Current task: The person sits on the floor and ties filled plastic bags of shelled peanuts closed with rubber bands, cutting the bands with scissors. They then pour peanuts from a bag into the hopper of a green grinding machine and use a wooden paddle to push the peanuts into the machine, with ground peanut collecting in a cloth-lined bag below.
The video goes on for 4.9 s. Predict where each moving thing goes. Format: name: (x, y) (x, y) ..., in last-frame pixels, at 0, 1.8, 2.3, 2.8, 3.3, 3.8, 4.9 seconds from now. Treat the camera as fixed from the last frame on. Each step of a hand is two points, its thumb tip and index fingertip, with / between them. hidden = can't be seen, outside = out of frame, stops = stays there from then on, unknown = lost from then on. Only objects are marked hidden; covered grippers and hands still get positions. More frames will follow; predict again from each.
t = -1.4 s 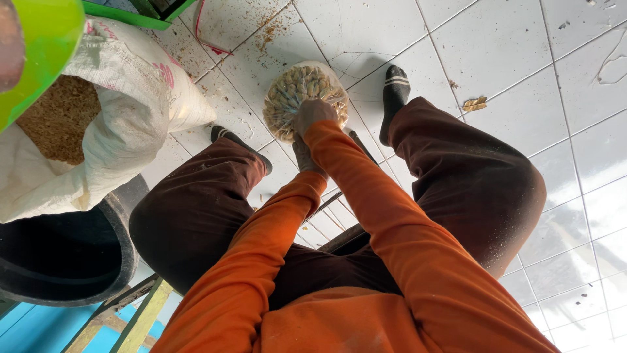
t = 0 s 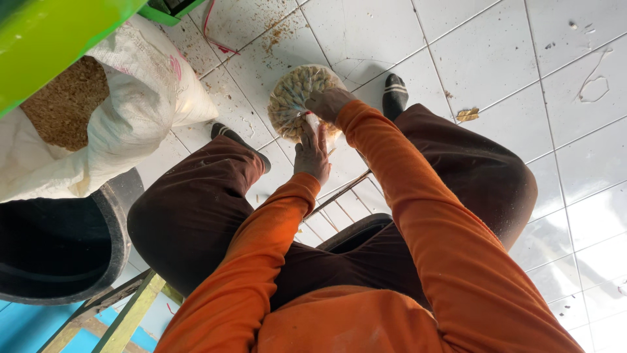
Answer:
clear plastic bag of nuts: (306, 102) (305, 109) (305, 114) (296, 152) (299, 143) (299, 143) (306, 103)
pink and green scissors: hidden hidden hidden hidden (419, 203) (399, 148) (322, 116)
left hand: (329, 160)/(319, 122) (322, 154)/(311, 131) (279, 132)/(269, 114) (288, 168)/(279, 136) (403, 212)/(416, 208) (376, 167)/(384, 160) (307, 109)/(307, 102)

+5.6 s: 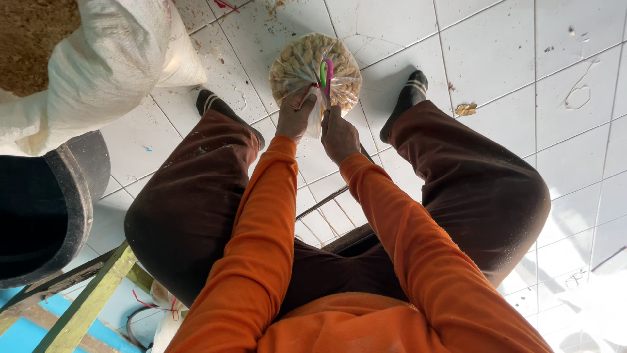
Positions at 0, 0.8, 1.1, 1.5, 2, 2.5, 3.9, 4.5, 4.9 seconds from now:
clear plastic bag of nuts: (315, 76) (310, 81) (309, 80) (309, 84) (308, 83) (306, 86) (315, 83) (318, 89) (325, 88)
pink and green scissors: (326, 94) (322, 81) (323, 80) (327, 97) (323, 83) (325, 88) (351, 79) (373, 50) (437, 73)
left hand: (317, 92)/(320, 79) (317, 96)/(321, 82) (317, 95)/(323, 80) (319, 96)/(322, 83) (318, 94)/(320, 88) (317, 89)/(321, 80) (323, 80)/(312, 84) (369, 111)/(385, 91) (324, 74)/(316, 82)
right hand: (323, 113)/(331, 115) (317, 112)/(328, 106) (313, 113)/(329, 95) (315, 115)/(336, 90) (307, 117)/(325, 101) (307, 118)/(330, 93) (332, 108)/(346, 107) (358, 32)/(349, 49) (413, 72)/(415, 78)

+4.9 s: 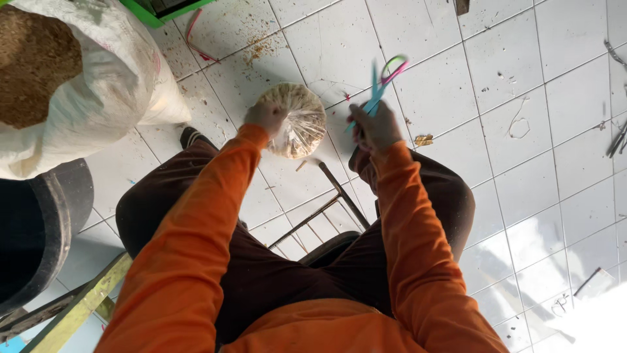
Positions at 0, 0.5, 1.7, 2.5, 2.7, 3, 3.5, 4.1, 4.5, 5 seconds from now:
clear plastic bag of nuts: (292, 121) (287, 113) (287, 113) (287, 113) (287, 113) (282, 107) (283, 108) (275, 109) (260, 100) (261, 98)
pink and green scissors: (373, 102) outside hidden hidden hidden hidden hidden hidden hidden hidden
left hand: (289, 108)/(283, 115) (303, 71)/(255, 29) unknown
right hand: (354, 102)/(358, 107) outside unknown

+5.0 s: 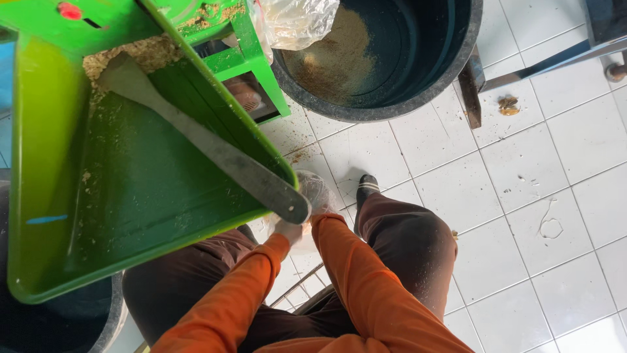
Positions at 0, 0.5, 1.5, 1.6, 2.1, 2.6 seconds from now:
handful of nuts: hidden hidden hidden hidden (304, 217) (310, 282)
left hand: (303, 210)/(304, 206) (283, 189)/(284, 187) (283, 190)/(284, 187) (283, 193)/(285, 190) (291, 208)/(295, 201) (301, 291)/(293, 255)
right hand: (294, 190)/(297, 179) (277, 195)/(291, 177) (281, 197)/(282, 187) (282, 196)/(283, 187) (297, 202)/(287, 197) (326, 265)/(306, 238)

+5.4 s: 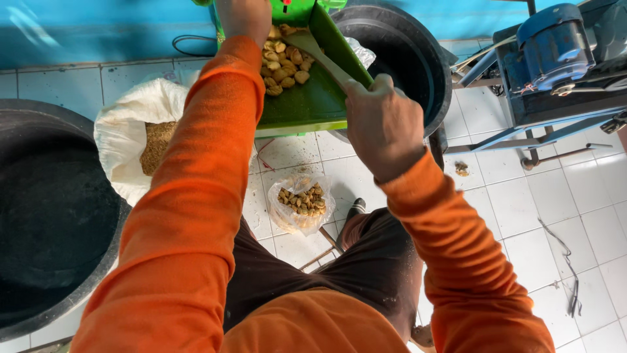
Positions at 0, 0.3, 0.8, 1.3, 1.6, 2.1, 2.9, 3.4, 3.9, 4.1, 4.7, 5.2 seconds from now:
wooden paddle: (336, 72) (330, 75) (328, 76) (317, 79) (330, 81) (351, 80) (355, 68) (353, 62) (351, 65) (351, 62) (320, 78) (323, 78)
handful of nuts: (285, 65) (286, 64) (286, 62) (291, 61) (296, 61) (299, 60) (304, 61) (307, 59) (301, 59) (303, 60) (299, 58) (292, 59)
right hand: (349, 98)/(348, 87) (345, 101)/(345, 94) (340, 100)/(342, 92) (334, 109)/(332, 95) (345, 95)/(345, 87) (361, 101)/(361, 96) (370, 81)/(368, 76) (370, 72)/(374, 78) (361, 80)/(363, 79) (359, 79)/(361, 76) (346, 100)/(348, 95) (340, 105)/(336, 91)

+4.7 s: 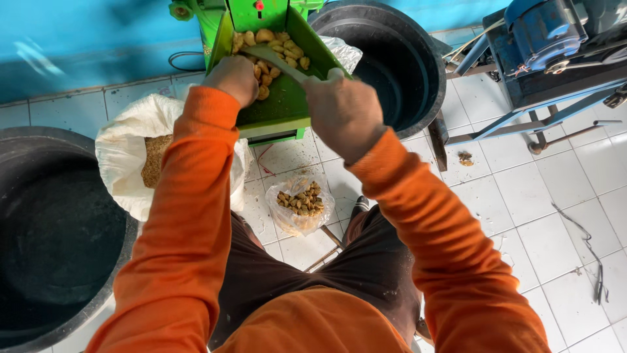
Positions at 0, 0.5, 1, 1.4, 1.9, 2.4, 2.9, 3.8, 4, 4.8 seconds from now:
wooden paddle: (298, 76) (296, 79) (285, 72) (291, 80) (318, 67) (326, 80) (296, 70) (277, 71) stops
green sliding gate plate: (259, 13) (259, 13) (259, 13) (259, 13) (259, 13) (261, 3) (262, 4) outside stops
left hand: (250, 80)/(246, 82) (255, 94)/(245, 103) (248, 87)/(244, 95) (254, 91)/(244, 100) (258, 93)/(248, 100) outside outside outside outside outside
right hand: (320, 94)/(322, 89) (314, 100)/(310, 87) (311, 95)/(308, 78) (315, 93)/(316, 89) (336, 79)/(333, 74) (357, 102)/(357, 92) (318, 107)/(317, 80) (276, 11)/(273, 23) (271, 7)/(268, 14) outside

